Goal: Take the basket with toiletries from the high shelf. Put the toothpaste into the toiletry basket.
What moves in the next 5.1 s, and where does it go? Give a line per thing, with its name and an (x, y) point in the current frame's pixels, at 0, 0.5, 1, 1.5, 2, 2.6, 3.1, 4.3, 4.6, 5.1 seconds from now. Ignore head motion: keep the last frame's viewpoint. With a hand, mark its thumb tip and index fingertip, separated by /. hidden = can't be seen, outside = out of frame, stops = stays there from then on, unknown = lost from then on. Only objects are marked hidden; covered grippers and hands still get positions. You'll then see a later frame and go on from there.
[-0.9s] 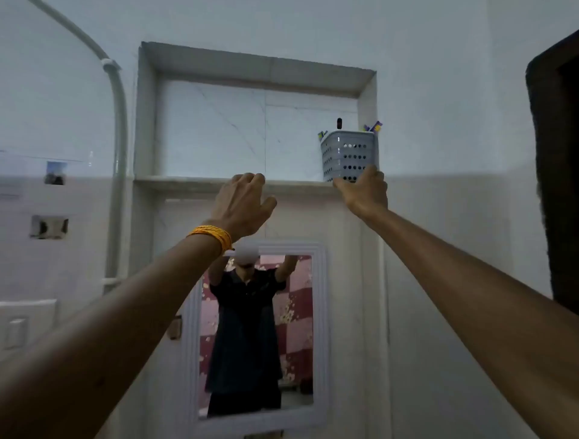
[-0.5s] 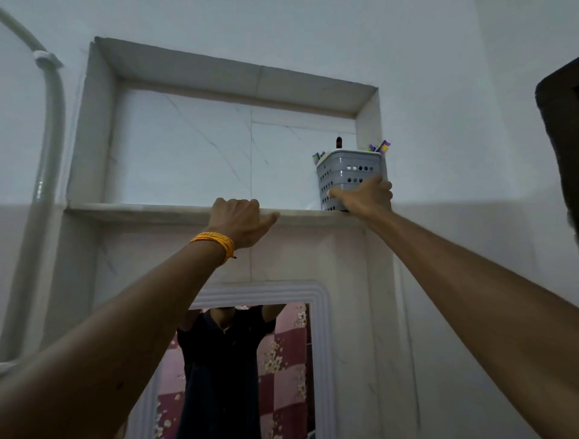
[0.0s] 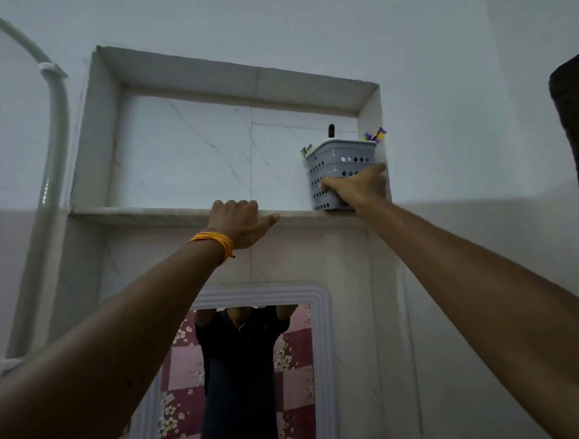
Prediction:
gray perforated toiletry basket: (343, 175) (337, 209) outside outside outside outside outside outside outside outside
left hand: (276, 213)/(248, 222) (272, 280)/(254, 253) outside outside outside outside outside outside outside outside
right hand: (319, 181)/(368, 172) (311, 221)/(365, 207) outside outside outside outside outside outside outside outside

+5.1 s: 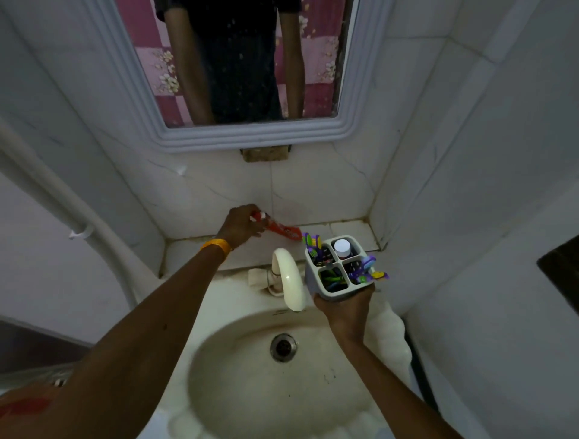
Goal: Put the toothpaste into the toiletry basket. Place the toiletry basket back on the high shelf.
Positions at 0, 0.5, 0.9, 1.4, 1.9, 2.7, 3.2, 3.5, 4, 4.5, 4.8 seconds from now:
gray perforated toiletry basket: (338, 271) (336, 267) (336, 267) (338, 268) (339, 265) (344, 267) (360, 235) (405, 139) hidden hidden hidden
red and blue toothpaste tube with white cap: (342, 249) (340, 246) (342, 243) (342, 244) (337, 238) (350, 214) (362, 193) (431, 40) hidden hidden hidden
orange-red toothpaste tube with red cap: (278, 227) (329, 207) (334, 251) (333, 259) (331, 269) (340, 277) (355, 220) (408, 82) hidden hidden hidden
left hand: (266, 223)/(261, 220) (329, 184)/(320, 178) (346, 213)/(319, 214) (345, 216)/(321, 215) (347, 248)/(326, 240) (349, 256)/(342, 245) (331, 140)/(317, 127) outside unknown
right hand: (311, 300)/(349, 274) (311, 292)/(353, 265) (307, 287)/(348, 261) (307, 287)/(352, 263) (305, 290)/(354, 267) (310, 292)/(359, 269) (327, 257)/(382, 230) (367, 160)/(433, 128) unknown

